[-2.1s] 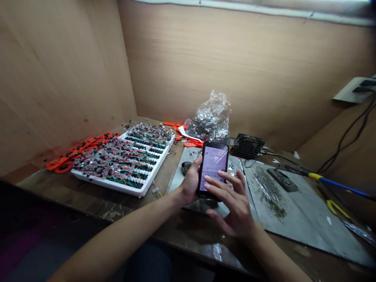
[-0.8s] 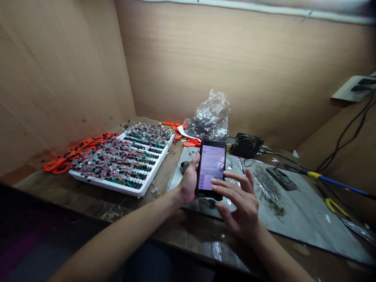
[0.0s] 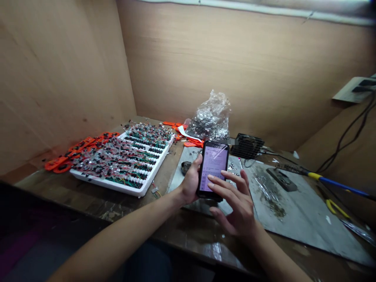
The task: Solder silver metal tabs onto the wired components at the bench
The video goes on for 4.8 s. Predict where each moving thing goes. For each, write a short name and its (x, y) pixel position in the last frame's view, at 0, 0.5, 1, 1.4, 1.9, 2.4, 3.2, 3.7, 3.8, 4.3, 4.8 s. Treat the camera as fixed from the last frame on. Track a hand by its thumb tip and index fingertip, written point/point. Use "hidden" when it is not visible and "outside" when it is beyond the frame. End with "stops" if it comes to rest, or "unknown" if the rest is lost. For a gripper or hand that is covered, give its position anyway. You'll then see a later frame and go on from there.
right hand: (211, 206)/(208, 187) (223, 199)/(217, 193) (224, 197)/(218, 191) (224, 199)/(217, 194) (216, 206)/(210, 195) (224, 200)/(217, 192) (217, 207)/(210, 195) (208, 209)/(204, 189) (207, 208)/(204, 187) (217, 205)/(212, 192) (222, 194)/(216, 188)

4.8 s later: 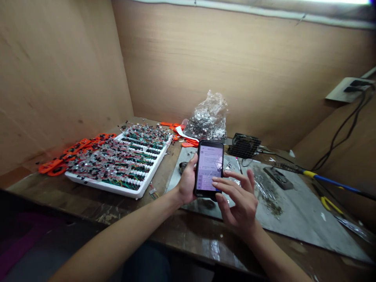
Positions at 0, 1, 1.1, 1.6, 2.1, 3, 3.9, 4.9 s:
right hand: (219, 194)/(214, 188) (212, 203)/(207, 191) (215, 200)/(210, 190) (215, 202)/(210, 191) (211, 206)/(207, 189) unknown

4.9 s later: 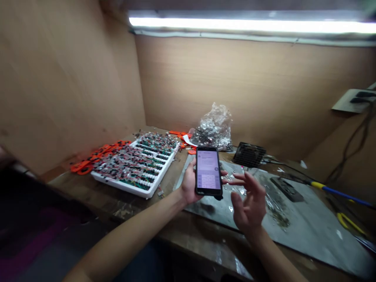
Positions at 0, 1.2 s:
black smartphone: (208, 172) outside
right hand: (234, 192)/(248, 174) outside

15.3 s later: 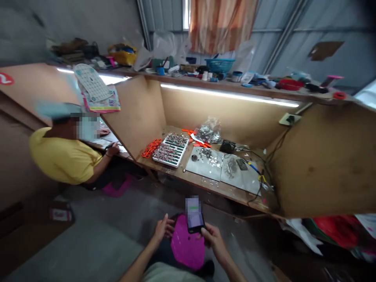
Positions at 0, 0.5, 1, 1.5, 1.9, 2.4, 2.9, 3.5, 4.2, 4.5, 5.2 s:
black smartphone: (194, 215) (161, 187) (158, 175) (176, 182) (182, 199) (188, 204) (190, 192) (189, 192) (192, 175) (195, 170) (195, 170)
left hand: (168, 210)/(174, 221) (157, 181)/(167, 182) (152, 172)/(161, 171) (168, 178)/(179, 177) (175, 194)/(185, 192) (179, 198)/(193, 199) (186, 188)/(195, 189) (184, 187)/(192, 187) (188, 171)/(194, 171) (192, 166)/(200, 167) (190, 167)/(199, 167)
right hand: (200, 227)/(195, 230) (168, 199)/(168, 203) unknown

